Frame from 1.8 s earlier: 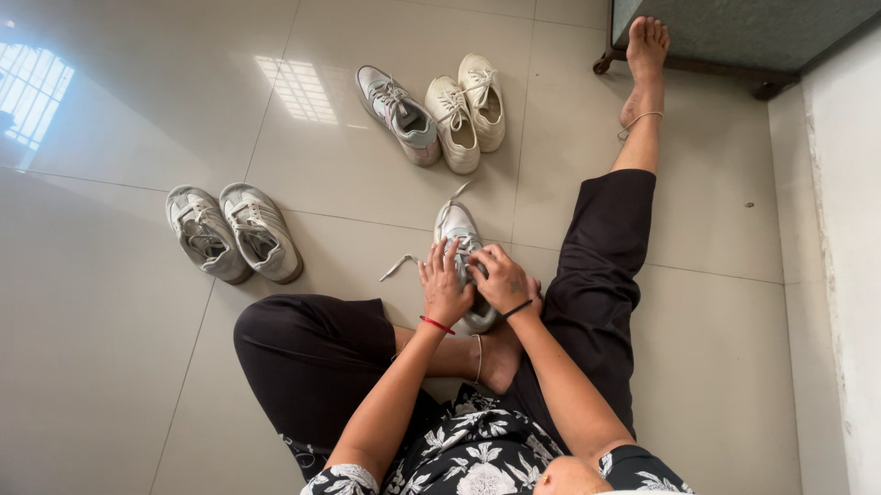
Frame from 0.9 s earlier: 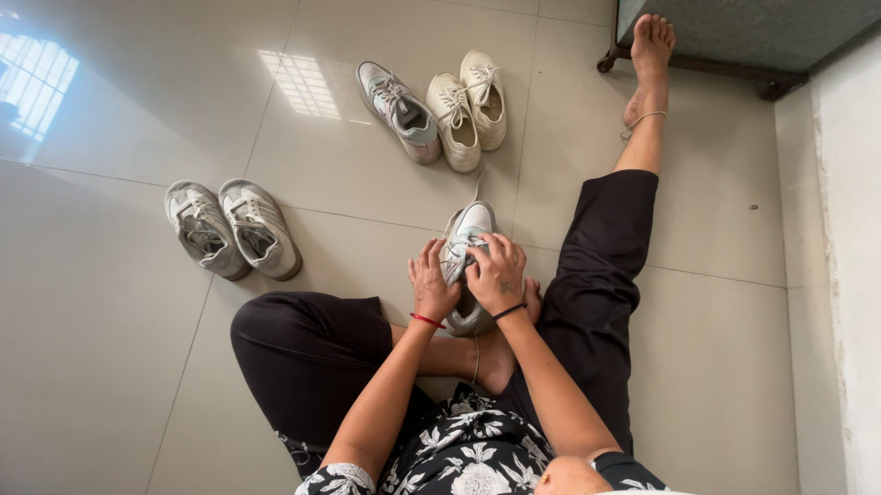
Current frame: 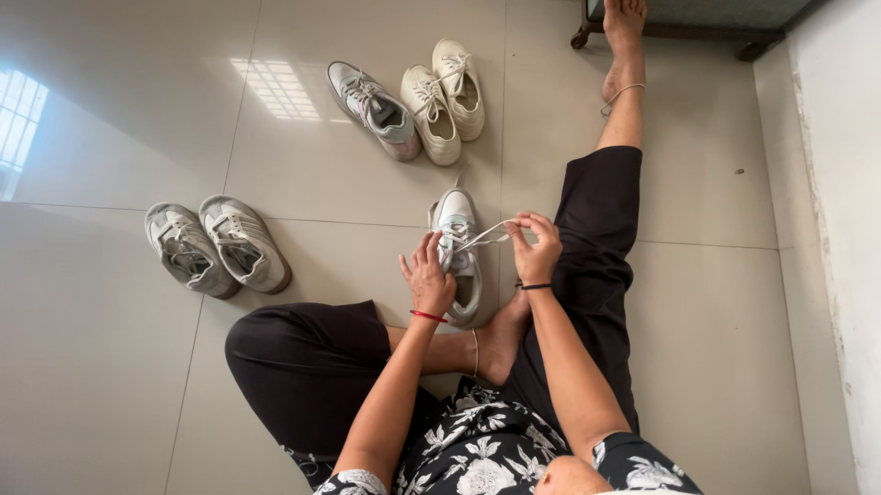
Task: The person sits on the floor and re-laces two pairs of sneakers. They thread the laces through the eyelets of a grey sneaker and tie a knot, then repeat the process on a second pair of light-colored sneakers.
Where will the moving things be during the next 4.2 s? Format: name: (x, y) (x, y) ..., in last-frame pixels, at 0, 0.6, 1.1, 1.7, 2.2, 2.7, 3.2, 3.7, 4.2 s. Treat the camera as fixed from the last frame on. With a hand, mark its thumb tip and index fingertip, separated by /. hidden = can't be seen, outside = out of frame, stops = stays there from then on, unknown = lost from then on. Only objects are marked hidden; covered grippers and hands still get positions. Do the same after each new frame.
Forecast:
white shoelace: (482, 237) (484, 236) (465, 240) (465, 245) (449, 246) (432, 262) (412, 254) (401, 251) (409, 249)
left hand: (446, 274)/(437, 232) (460, 261)/(447, 244) (455, 268)/(457, 248) (458, 252)/(457, 249) (431, 248)/(434, 253) (416, 278)/(410, 273) (369, 241)/(373, 248) (338, 233)/(342, 228) (389, 243)/(363, 216)
right hand: (507, 225)/(516, 224) (482, 256)/(498, 230) (468, 262)/(474, 244) (472, 261)/(476, 246) (470, 259)/(473, 241) (468, 257)/(458, 218) (465, 264)/(457, 225) (466, 266)/(458, 225) (455, 264)/(444, 239)

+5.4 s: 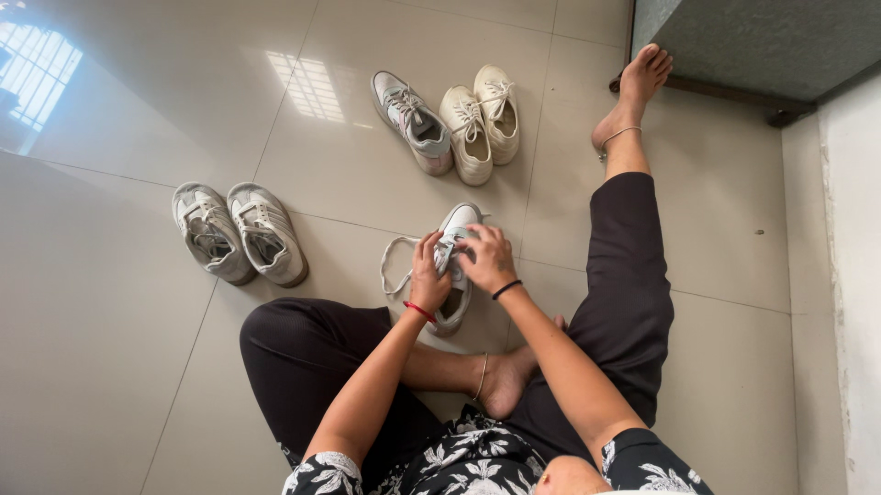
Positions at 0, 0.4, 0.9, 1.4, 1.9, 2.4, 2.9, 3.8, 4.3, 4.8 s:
grey and white sneaker: (453, 268) (453, 266) (453, 265) (451, 262) (444, 261) (451, 261) (462, 252) (469, 262) stops
white shoelace: (442, 249) (443, 247) (455, 242) (461, 241) (449, 237) (447, 237) (456, 239) (444, 247) (440, 252) (450, 245)
left hand: (443, 270)/(440, 232) (440, 269)/(435, 232) (444, 266)/(430, 232) (439, 268)/(429, 232) (450, 269)/(435, 239) (455, 251)/(453, 239) (447, 241)/(449, 248) (418, 238)/(429, 254) (401, 245)/(399, 266) (441, 261)/(440, 257)
right hand: (462, 254)/(460, 245) (456, 262)/(459, 259) (480, 234)/(480, 225) (502, 228)/(503, 227) (490, 224)/(512, 190) (462, 264)/(464, 236) (486, 252)/(484, 236) (489, 254)/(487, 239) (489, 253)/(495, 229) (489, 254)/(485, 233)

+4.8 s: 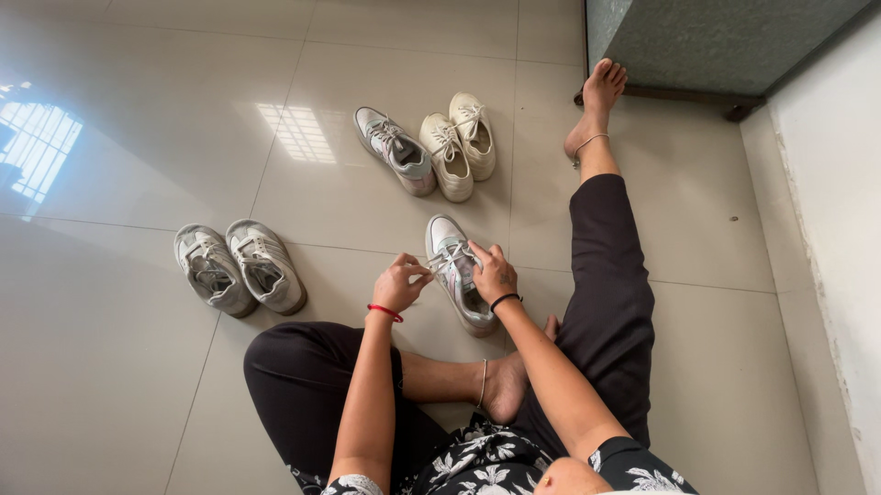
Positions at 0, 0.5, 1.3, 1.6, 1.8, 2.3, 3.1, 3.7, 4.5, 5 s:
grey and white sneaker: (460, 274) (459, 274) (453, 267) (452, 275) (452, 276) (452, 275) (443, 273) (437, 277) (424, 296) (422, 302)
white shoelace: (438, 261) (401, 258) (438, 246) (442, 247) (432, 251) (456, 249) (440, 247) (430, 252) (417, 268) (419, 276)
left hand: (431, 278)/(429, 274) (387, 254)/(348, 238) (435, 268)/(425, 241) (440, 283)/(435, 246) (442, 278)/(437, 246) (438, 280)/(430, 248) (434, 285)/(423, 250) (439, 271)/(435, 248) (424, 295)/(420, 287) (402, 250)/(400, 245)
right hand: (478, 266)/(472, 246) (471, 271)/(475, 242) (482, 239)/(479, 243) (483, 240)/(486, 234) (451, 263)/(450, 251) (528, 234)/(530, 233) (506, 229)/(510, 228) (450, 277)/(450, 249) (438, 297)/(427, 280) (425, 329)/(431, 320)

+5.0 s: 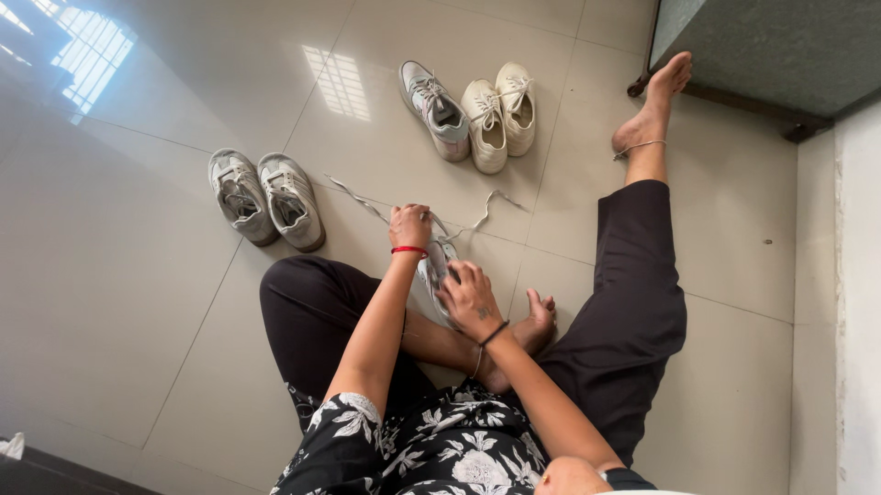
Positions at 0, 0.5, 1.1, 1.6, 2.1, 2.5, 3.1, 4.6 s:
grey and white sneaker: (438, 269) (446, 275) (447, 268) (453, 262) (458, 269) (464, 269) (458, 269) (453, 268)
white shoelace: (443, 241) (467, 321) (456, 276) (470, 268) (476, 287) (497, 335) (488, 268) (487, 305)
left hand: (428, 214)/(427, 209) (432, 218)/(428, 212) (435, 216)/(433, 208) (437, 216)/(432, 205) (443, 220)/(433, 211) (444, 217)/(435, 207) (453, 237)/(454, 231) (477, 305)/(483, 298)
right hand: (438, 294)/(446, 286) (540, 431)/(534, 438) (453, 284)/(459, 271) (475, 276)/(477, 282) (482, 304)/(490, 302) (500, 335)/(504, 335) (494, 264)/(494, 263) (491, 308)/(493, 305)

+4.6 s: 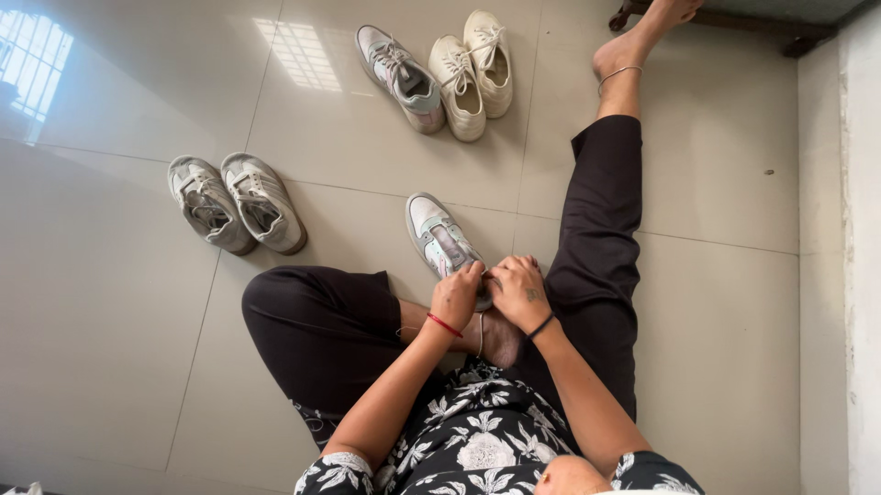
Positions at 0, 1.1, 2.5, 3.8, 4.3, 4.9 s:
grey and white sneaker: (443, 247) (446, 249) (332, 149) stops
grey and white sneaker: (401, 78) (401, 78) (457, 220) stops
white shoelace: (391, 60) (391, 60) (455, 211) stops
left hand: (474, 281)/(479, 273) (454, 259)/(445, 216) (452, 246)/(444, 223) (443, 226)/(440, 213) (454, 236)/(442, 234) (400, 197)/(384, 178)
right hand: (489, 281)/(490, 278) (465, 317)/(473, 271) (465, 227)/(469, 225) (466, 223)/(468, 209) (475, 220)/(476, 215) (510, 198)/(535, 163)

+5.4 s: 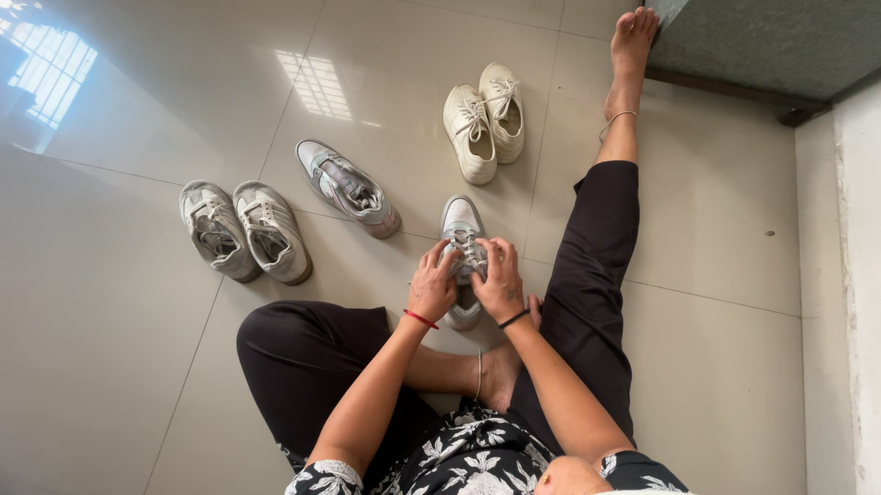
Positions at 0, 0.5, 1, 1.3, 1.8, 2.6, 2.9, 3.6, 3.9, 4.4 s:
white shoelace: (464, 250) (468, 247) (462, 252) (459, 256) (455, 257) (466, 243) (476, 245) (474, 244) (498, 248) (476, 238)
left hand: (450, 280)/(459, 251) (464, 274)/(470, 258) (459, 269)/(446, 268) (464, 274)/(456, 269) (434, 278)/(439, 281) (460, 274)/(456, 231) (453, 269)/(451, 229) (448, 269)/(446, 233) (453, 272)/(452, 237) (458, 273)/(468, 247)
right hand: (474, 273)/(479, 240) (478, 270)/(487, 244) (478, 270)/(489, 241) (472, 270)/(483, 240) (480, 269)/(490, 229) (469, 268)/(472, 261) (503, 245)/(504, 246) (491, 242)/(494, 241) (547, 232)/(550, 231) (475, 278)/(477, 249)

